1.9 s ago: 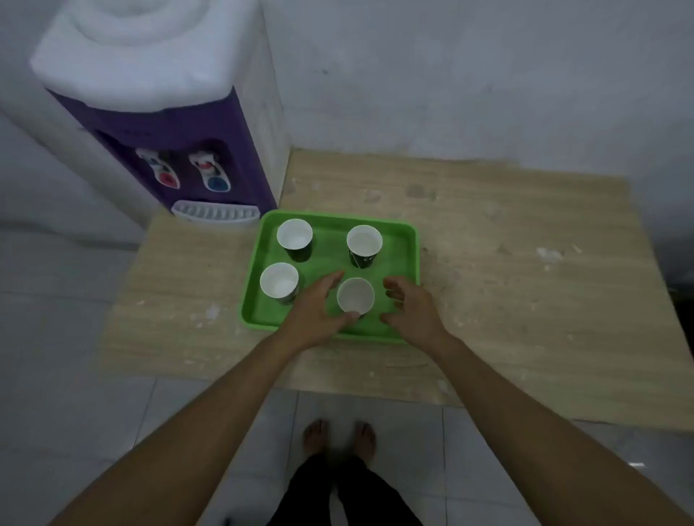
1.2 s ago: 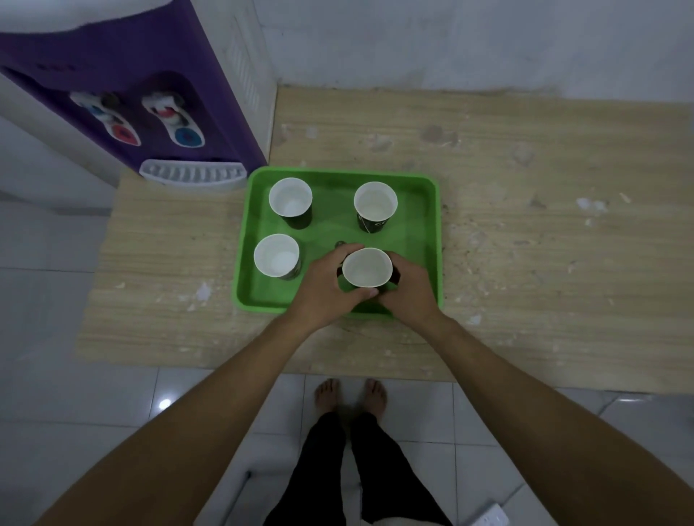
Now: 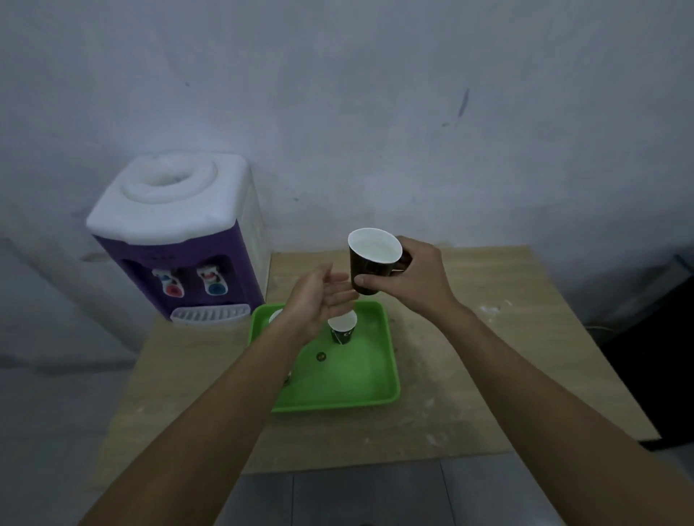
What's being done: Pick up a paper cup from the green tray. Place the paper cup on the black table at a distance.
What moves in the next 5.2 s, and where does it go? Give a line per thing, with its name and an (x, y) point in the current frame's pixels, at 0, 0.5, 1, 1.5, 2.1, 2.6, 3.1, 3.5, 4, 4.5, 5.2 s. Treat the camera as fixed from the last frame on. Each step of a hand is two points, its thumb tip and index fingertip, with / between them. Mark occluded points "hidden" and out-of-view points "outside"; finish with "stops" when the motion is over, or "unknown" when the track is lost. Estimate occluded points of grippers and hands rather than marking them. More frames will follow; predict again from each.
dark brown paper cup: (373, 259) (392, 217) (438, 175) (606, 215) outside outside outside outside outside outside outside
left hand: (331, 268)/(349, 282) (368, 217)/(380, 237) (414, 177)/(428, 199) (570, 212)/(570, 236) outside outside outside outside outside outside outside
right hand: (360, 279)/(374, 247) (373, 241)/(392, 203) (414, 197)/(441, 157) (575, 233)/(611, 197) outside outside outside outside unknown

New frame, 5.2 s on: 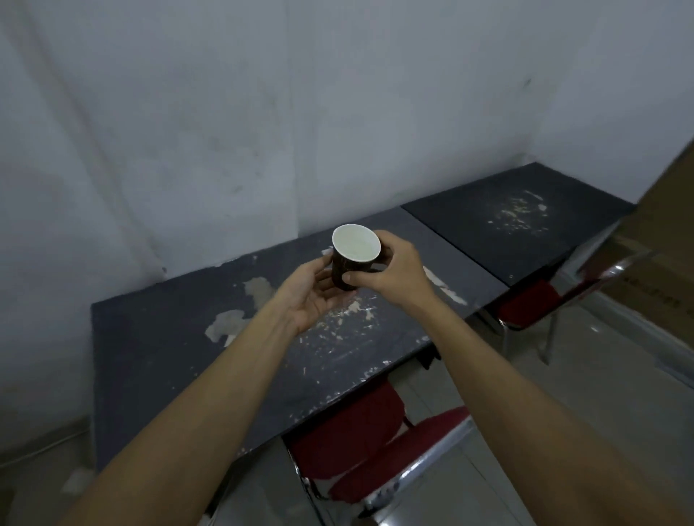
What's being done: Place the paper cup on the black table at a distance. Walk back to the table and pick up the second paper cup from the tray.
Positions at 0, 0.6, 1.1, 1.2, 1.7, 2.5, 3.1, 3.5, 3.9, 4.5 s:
dark brown paper cup: (355, 254) (272, 260) (237, 284) (233, 291) (227, 314) stops
left hand: (337, 254)/(351, 268) (259, 292)/(255, 266) (239, 302)/(224, 285) (236, 309)/(222, 292) (224, 332)/(215, 314) (208, 334)/(204, 321) (177, 331)/(179, 328) (160, 371)/(162, 370) (20, 507)/(21, 506) outside
right hand: (347, 277)/(359, 240) (272, 277)/(272, 247) (236, 300)/(235, 274) (233, 306)/(233, 282) (229, 326)/(226, 305) (226, 321)/(235, 295) (229, 330)/(225, 308) (224, 364)/(219, 351) (117, 460)/(115, 443) outside

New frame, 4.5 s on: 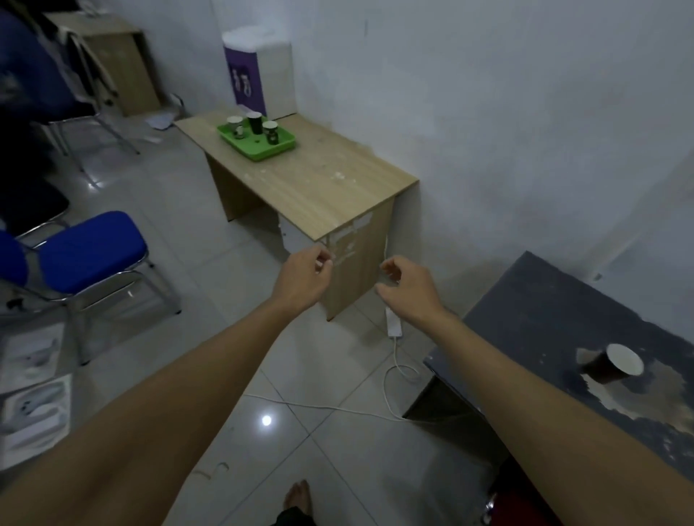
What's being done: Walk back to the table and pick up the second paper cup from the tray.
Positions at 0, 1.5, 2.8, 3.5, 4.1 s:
left hand: (328, 259)/(328, 256) (200, 131)/(202, 136) (211, 96)/(213, 98) (220, 118)/(231, 114) (231, 125)/(242, 120)
right hand: (377, 284)/(382, 270) (231, 144)/(233, 140) (233, 114)/(238, 112) (231, 129)/(244, 126) (233, 134)/(244, 130)

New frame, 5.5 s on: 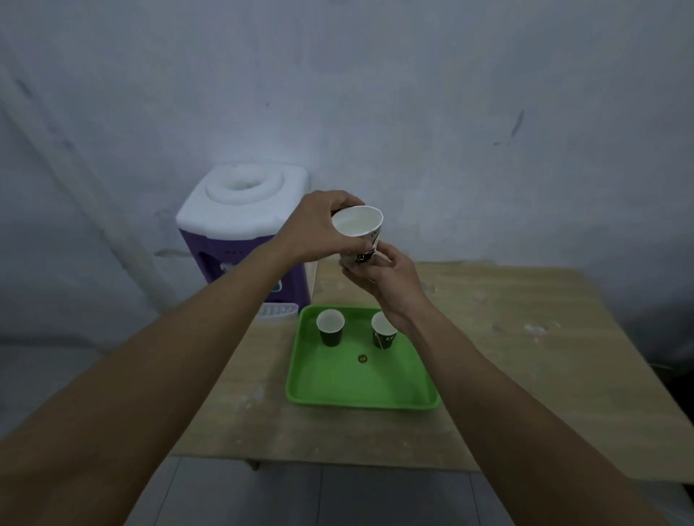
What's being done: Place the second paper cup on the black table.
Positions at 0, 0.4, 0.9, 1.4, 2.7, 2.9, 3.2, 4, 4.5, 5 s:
light patterned paper cup: (358, 233) (400, 204) (491, 217) (565, 228) outside outside hidden hidden hidden hidden
left hand: (372, 245)/(366, 209) (415, 220)/(401, 181) (518, 227)/(504, 188) (596, 244)/(582, 201) outside outside unknown
right hand: (348, 271)/(361, 246) (384, 244)/(387, 226) (499, 259)/(475, 246) (575, 254)/(543, 248) outside outside unknown

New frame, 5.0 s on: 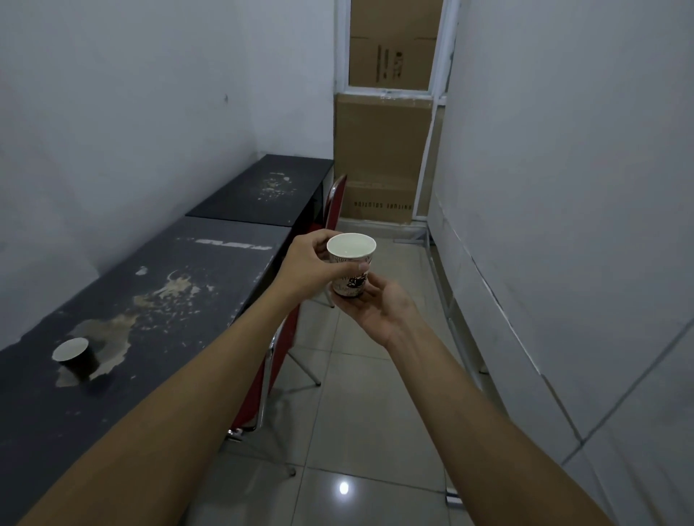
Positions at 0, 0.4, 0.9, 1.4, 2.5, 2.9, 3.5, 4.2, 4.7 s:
light patterned paper cup: (350, 262) (359, 221) (345, 185) (318, 168) (227, 179) (195, 190) (174, 235) (174, 264) (175, 261)
left hand: (364, 268)/(349, 240) (371, 222)/(359, 205) (357, 183)/(342, 173) (331, 164)/(315, 158) (239, 174)/(221, 171) (207, 186)/(189, 185) (187, 225)/(166, 230) (186, 254)/(164, 259) (181, 246)/(167, 257)
right hand: (360, 275)/(342, 276) (366, 234)/(351, 237) (351, 195)/(339, 200) (323, 176)/(312, 181) (235, 184)/(231, 185) (212, 202)/(199, 197) (184, 243)/(177, 240) (187, 271)/(180, 268) (193, 253)/(177, 249)

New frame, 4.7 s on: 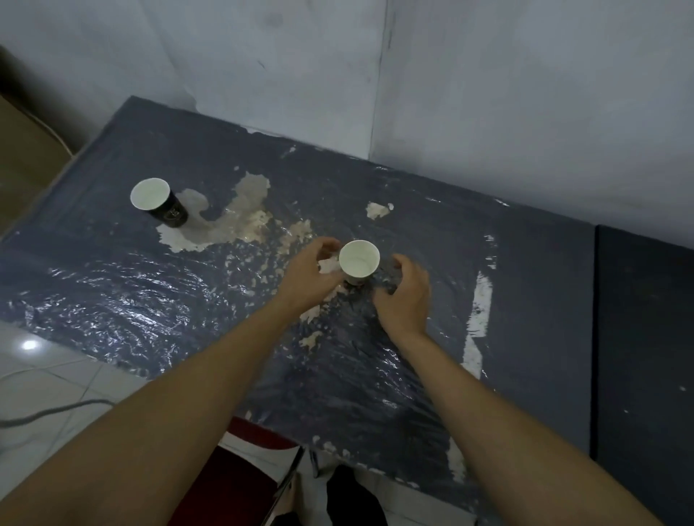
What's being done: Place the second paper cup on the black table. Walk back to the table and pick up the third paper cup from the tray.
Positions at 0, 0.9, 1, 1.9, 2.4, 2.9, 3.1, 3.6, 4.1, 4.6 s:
left hand: (347, 275)/(340, 250) (21, 356)/(24, 329) outside outside outside outside outside outside outside outside
right hand: (382, 291)/(393, 258) (121, 348)/(117, 318) (46, 379)/(43, 343) outside outside outside outside outside outside outside

